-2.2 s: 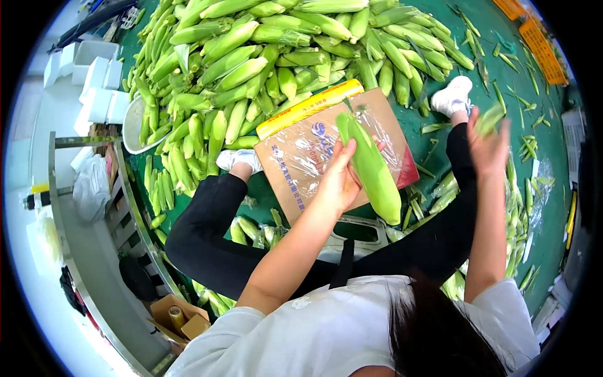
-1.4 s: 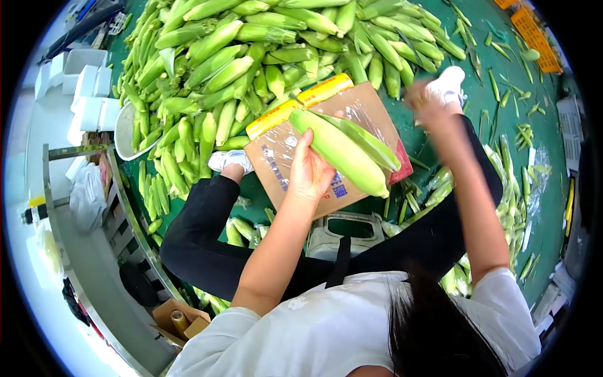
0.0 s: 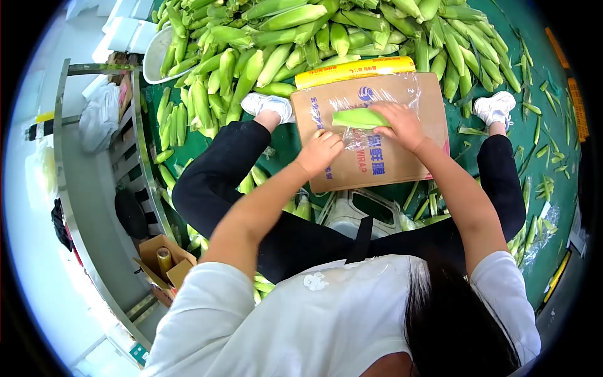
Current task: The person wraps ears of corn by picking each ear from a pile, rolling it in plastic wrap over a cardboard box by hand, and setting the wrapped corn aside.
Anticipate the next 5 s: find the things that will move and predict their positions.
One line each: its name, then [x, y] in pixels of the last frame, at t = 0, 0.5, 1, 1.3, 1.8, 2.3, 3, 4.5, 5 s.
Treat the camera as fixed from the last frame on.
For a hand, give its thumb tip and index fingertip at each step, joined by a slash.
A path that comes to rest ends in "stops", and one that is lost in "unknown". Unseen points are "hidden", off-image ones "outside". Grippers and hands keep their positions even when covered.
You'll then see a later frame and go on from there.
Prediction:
ear of corn: [364, 118] [363, 129] [373, 174] [413, 201] [439, 259] hidden hidden hidden hidden
ear of corn: hidden hidden hidden hidden hidden hidden [437, 73] [371, 142] [373, 133]
left hand: [340, 152]/[338, 148] [344, 91]/[343, 76] [394, 119]/[408, 110] [397, 181]/[415, 160] [424, 241]/[428, 239] [402, 195]/[419, 177] [416, 89]/[416, 50] [350, 133]/[354, 120] [393, 108]/[405, 101]
right hand: [376, 132]/[370, 109] [364, 109]/[367, 98] [375, 191]/[372, 184] [410, 200]/[392, 200] [433, 282]/[446, 250] [512, 247]/[517, 243] [439, 64]/[436, 58] [379, 135]/[371, 120] [371, 147]/[357, 128]

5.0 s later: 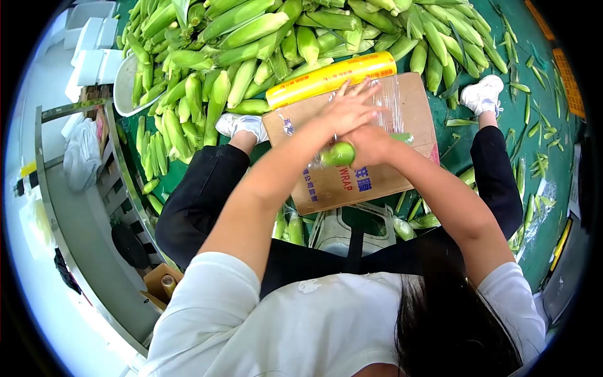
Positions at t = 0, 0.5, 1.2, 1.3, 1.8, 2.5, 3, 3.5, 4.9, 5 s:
ear of corn: [354, 151] [413, 261] [281, 236] [200, 224] hidden hidden hidden hidden hidden hidden
ear of corn: hidden hidden hidden hidden [387, 1] [368, 116] [342, 119] [374, 167] [345, 142] [347, 159]
left hand: [373, 120]/[386, 110] [387, 189]/[400, 168] [257, 272]/[253, 242] [199, 284]/[190, 259] [203, 292]/[198, 288] [348, 131]/[353, 102] [328, 161]/[329, 148] [330, 160]/[329, 155] [320, 137]/[319, 136] [319, 147]/[317, 146]
right hand: [353, 166]/[336, 147] [418, 252]/[387, 250] [334, 222]/[310, 202] [346, 109]/[335, 93] [398, 18]/[410, 4] [421, 128]/[423, 126] [357, 130]/[355, 100] [394, 177]/[388, 149] [367, 150]/[342, 131] [366, 170]/[343, 148]

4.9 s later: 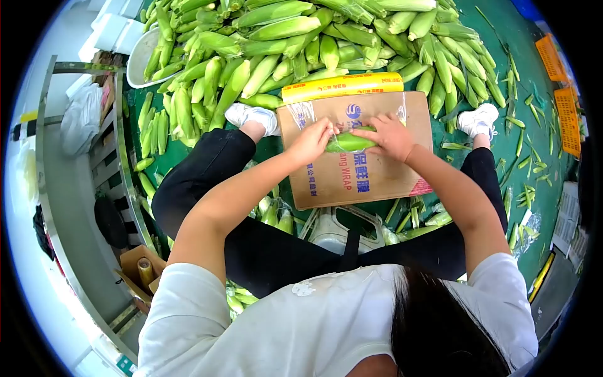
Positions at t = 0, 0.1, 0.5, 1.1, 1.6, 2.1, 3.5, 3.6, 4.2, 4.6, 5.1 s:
ear of corn: [354, 141] [354, 157] [358, 144] [367, 211] [420, 223] [251, 131] hidden hidden hidden hidden hidden
ear of corn: hidden hidden hidden hidden hidden hidden [367, 122] [358, 120] [354, 150] [348, 143] [350, 163]
left hand: [332, 133]/[330, 132] [329, 143]/[327, 142] [339, 101]/[338, 87] [384, 145]/[400, 139] [363, 216]/[385, 199] [216, 196]/[214, 174] [337, 129]/[356, 110] [341, 138]/[356, 122] [328, 149]/[324, 146] [343, 82]/[339, 66] [380, 138]/[393, 128]
right hand: [371, 152]/[353, 130] [369, 170]/[352, 146] [357, 129]/[354, 106] [356, 222]/[350, 220] [415, 208]/[397, 215] [399, 103]/[400, 79] [392, 126]/[393, 119] [367, 121]/[369, 109] [364, 159]/[355, 138] [351, 123]/[348, 109] [355, 186]/[349, 170]

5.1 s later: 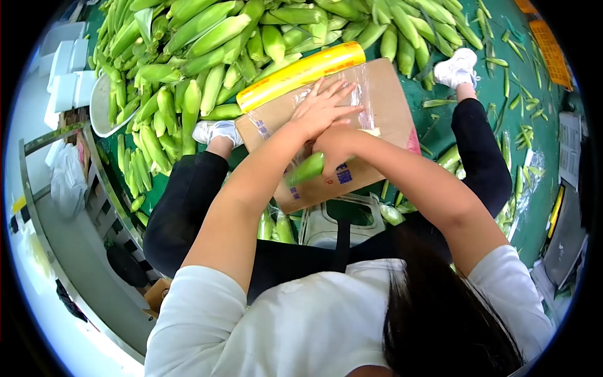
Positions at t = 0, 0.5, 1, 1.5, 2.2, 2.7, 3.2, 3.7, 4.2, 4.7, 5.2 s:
ear of corn: [320, 162] [391, 203] [451, 190] hidden hidden hidden hidden hidden hidden hidden hidden
ear of corn: [218, 35] [218, 35] [218, 35] [225, 41] [306, 118] [324, 159] [323, 110] [359, 241] [415, 253] hidden hidden
ear of corn: hidden hidden hidden hidden [263, 32] [263, 32] [263, 32] [263, 32] [263, 32] [262, 29] [304, 70]
left hand: [348, 122]/[360, 107] [353, 200]/[368, 176] [353, 132]/[353, 110] [244, 49]/[231, 27] [318, 152]/[316, 135] [295, 163]/[290, 161] [319, 65]/[323, 55] [357, 138]/[372, 121] [382, 237]/[408, 218] [275, 50]/[253, 47] [302, 108]/[285, 84]
right hand: [332, 183]/[323, 166] [386, 194]/[366, 192] [449, 218]/[457, 181] [486, 242]/[494, 234] [325, 128]/[317, 103] [345, 165]/[330, 148] [311, 128]/[297, 105] [357, 262]/[342, 241] [405, 247]/[389, 241] [433, 278]/[446, 268] [366, 127]/[364, 133]

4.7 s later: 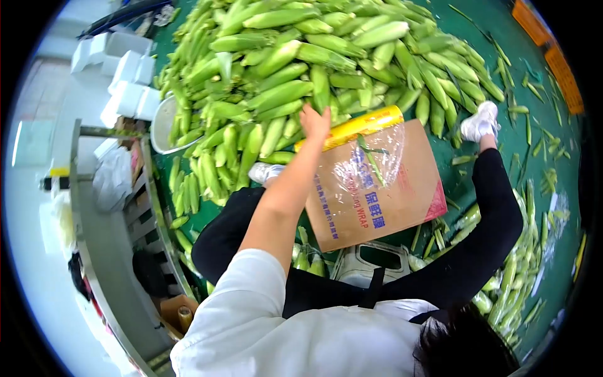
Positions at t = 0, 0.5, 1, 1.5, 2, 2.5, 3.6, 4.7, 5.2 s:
ear of corn: [320, 90] [352, 129] [358, 171] [356, 187] [355, 177] [372, 238] hidden hidden hidden
ear of corn: [281, 95] [281, 95] [281, 95] [281, 95] [281, 95] [281, 95] [281, 95] [363, 157] [362, 158]
left hand: [329, 110]/[312, 105] [349, 159]/[337, 139] [344, 188]/[354, 163] [330, 206]/[327, 204] [349, 125]/[342, 112] [381, 171]/[393, 160] [375, 179]/[378, 172] [356, 180]/[346, 160] [348, 172]/[349, 149]
right hand: [452, 320]/[465, 310] [398, 178]/[397, 184] [367, 169]/[371, 156] [372, 193]/[361, 166] [361, 149]/[362, 138] [375, 255]/[366, 242] [459, 324]/[471, 309] [489, 142]/[477, 136] [387, 152]/[392, 150]

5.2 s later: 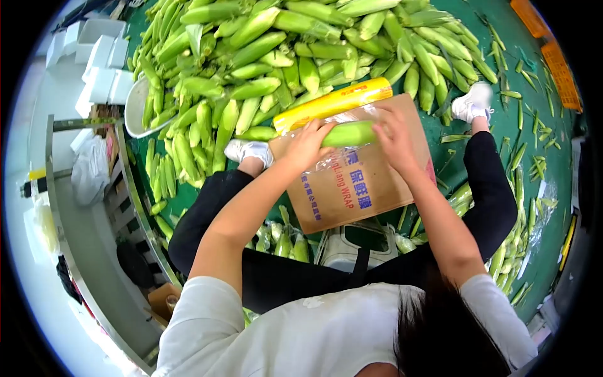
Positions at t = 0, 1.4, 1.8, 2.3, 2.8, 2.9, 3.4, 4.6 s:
ear of corn: [347, 134] [346, 164] [384, 274] [410, 256] hidden hidden hidden hidden
ear of corn: [254, 89] [254, 89] [254, 89] [254, 89] [254, 89] [259, 84] [351, 133] [345, 142]
left hand: [331, 149]/[332, 123] [354, 132]/[367, 119] [369, 165]/[382, 148] [381, 235]/[399, 223] [251, 94]/[249, 82] [250, 96]/[248, 81] [340, 149]/[342, 122] [309, 105]/[307, 94]
right hand: [375, 128]/[381, 125] [341, 178]/[337, 157] [373, 277]/[365, 269] [419, 269]/[400, 248] [455, 308]/[472, 300] [451, 314]/[466, 309] [399, 147]/[403, 148] [325, 120]/[326, 107]

